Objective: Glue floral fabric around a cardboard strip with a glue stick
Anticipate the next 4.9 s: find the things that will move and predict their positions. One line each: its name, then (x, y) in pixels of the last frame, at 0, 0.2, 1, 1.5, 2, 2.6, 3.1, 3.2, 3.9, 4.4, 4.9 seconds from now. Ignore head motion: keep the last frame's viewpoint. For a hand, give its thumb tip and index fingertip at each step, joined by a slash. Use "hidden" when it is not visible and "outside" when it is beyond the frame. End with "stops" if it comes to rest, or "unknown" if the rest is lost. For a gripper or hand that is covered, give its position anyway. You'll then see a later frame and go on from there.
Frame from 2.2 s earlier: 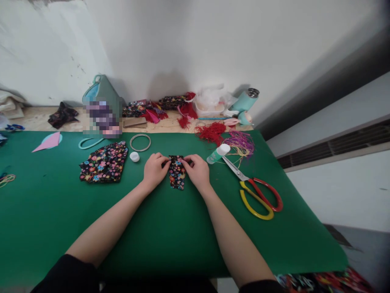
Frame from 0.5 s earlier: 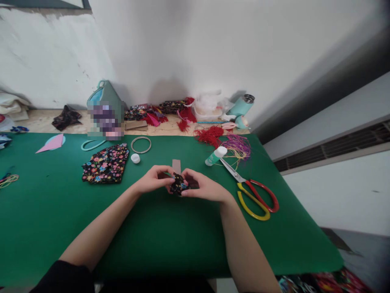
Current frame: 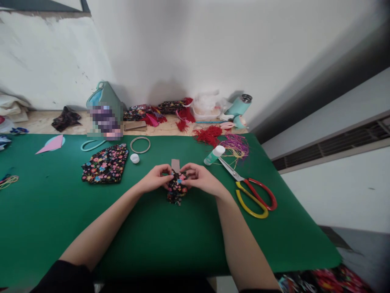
small black floral fabric piece: (177, 187) (176, 183) (177, 172) stops
left hand: (178, 177)/(171, 176) (174, 171)/(169, 171) (170, 168)/(175, 164) (157, 151)/(162, 146) (140, 130)/(139, 124) (141, 129)/(141, 126) unknown
right hand: (182, 183)/(182, 173) (181, 175)/(183, 170) (183, 166)/(179, 162) (185, 164)/(184, 156) (185, 165)/(183, 157) (185, 165)/(182, 158) (186, 166)/(182, 160) stops

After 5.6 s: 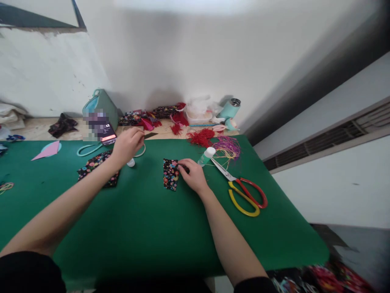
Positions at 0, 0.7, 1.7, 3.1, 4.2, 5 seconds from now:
brown cardboard piece: (149, 135) (177, 159) (176, 163) stops
left hand: (144, 138)/(146, 138) (174, 195)/(178, 176) (176, 195)/(179, 182) (174, 194)/(176, 185) (174, 192)/(176, 184) (174, 191)/(176, 185)
right hand: (179, 165)/(176, 165) (183, 163)/(181, 158) (177, 164)/(178, 161) stops

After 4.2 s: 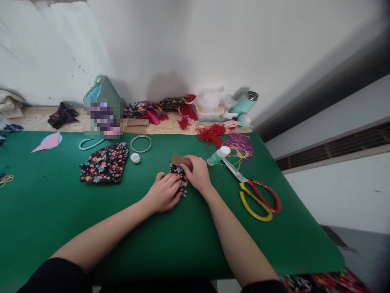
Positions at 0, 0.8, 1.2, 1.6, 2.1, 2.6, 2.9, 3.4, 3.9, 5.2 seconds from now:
brown cardboard piece: (182, 162) (181, 160) (186, 161) (179, 168) (178, 176) (179, 182) (181, 189) (180, 176) (183, 188) (195, 202)
left hand: (181, 192)/(184, 183) (181, 191)/(183, 185) (182, 193)/(184, 181) (172, 181)/(172, 158) (180, 184)/(177, 159) (178, 181)/(178, 163) (178, 181)/(180, 169) (178, 185)/(180, 169) (179, 183)/(180, 169) (182, 205)/(185, 185)
right hand: (182, 164)/(183, 159) (183, 162)/(185, 158) (192, 162)/(190, 161) (189, 170)/(184, 170) (184, 173)/(179, 174) (188, 183)/(184, 186) (191, 189)/(187, 192) (188, 177)/(182, 175) (194, 186)/(189, 190) (187, 188)/(189, 190)

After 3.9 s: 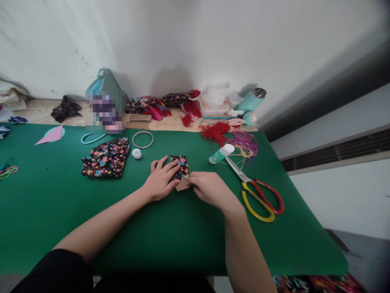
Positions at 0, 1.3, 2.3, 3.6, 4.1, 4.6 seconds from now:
brown cardboard piece: (184, 185) (196, 198) stops
left hand: (180, 180)/(181, 166) (182, 202)/(186, 182) (180, 189)/(184, 174) (177, 188)/(183, 171) (170, 187)/(182, 172) (170, 189)/(182, 169)
right hand: (195, 184)/(190, 187) (188, 186)/(190, 187) (187, 181)/(188, 182) (188, 177)/(181, 169) stops

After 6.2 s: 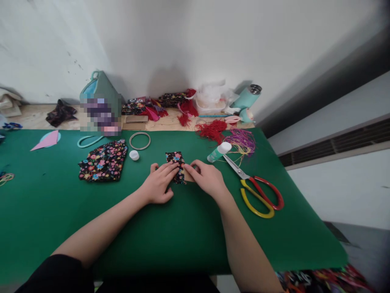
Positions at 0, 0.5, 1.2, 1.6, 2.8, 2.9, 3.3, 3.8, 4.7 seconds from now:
brown cardboard piece: (190, 175) (191, 165) (188, 167) (189, 163) (190, 162) (190, 162) (192, 160) (182, 165) (172, 159)
left hand: (169, 189)/(181, 169) (169, 189)/(181, 171) (167, 187)/(179, 172) (167, 187)/(179, 172) (170, 187)/(182, 173) (170, 187)/(182, 174) (170, 187)/(182, 174) (173, 192)/(184, 179) (174, 193)/(182, 183)
right hand: (185, 165)/(191, 171) (187, 163)/(192, 170) (181, 167)/(190, 168) (182, 163)/(192, 166) (182, 162)/(191, 165) (184, 160)/(192, 163) (185, 158)/(192, 159) (186, 164)/(180, 161) (180, 162)/(174, 155)

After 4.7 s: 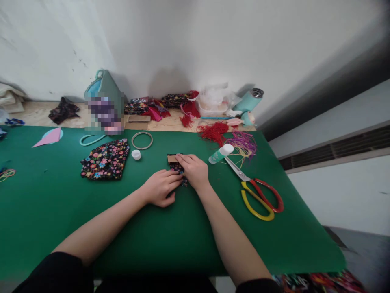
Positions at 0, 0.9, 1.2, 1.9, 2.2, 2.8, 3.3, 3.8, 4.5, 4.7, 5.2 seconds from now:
brown cardboard piece: (175, 159) (174, 168) (176, 174) (181, 190) (182, 192) (184, 167) (184, 169) (179, 168) (176, 159) (178, 161) (177, 174)
left hand: (175, 194)/(184, 183) (174, 174)/(175, 153) (170, 171)/(175, 154) (168, 172)/(176, 157) (169, 174)/(176, 159) (171, 179)/(180, 175) (172, 178)/(178, 178) (176, 190)/(184, 188) (176, 191)/(186, 189) (172, 186)/(181, 166) (170, 176)/(179, 157)
right hand: (181, 162)/(175, 156) (180, 171)/(174, 166) (184, 176)/(175, 172) (193, 188)/(185, 193) (195, 187)/(185, 190) (185, 167)/(188, 154) (185, 170)/(182, 164) (187, 168)/(181, 167) (181, 161)/(177, 159) (184, 166)/(179, 163) (183, 177)/(178, 176)

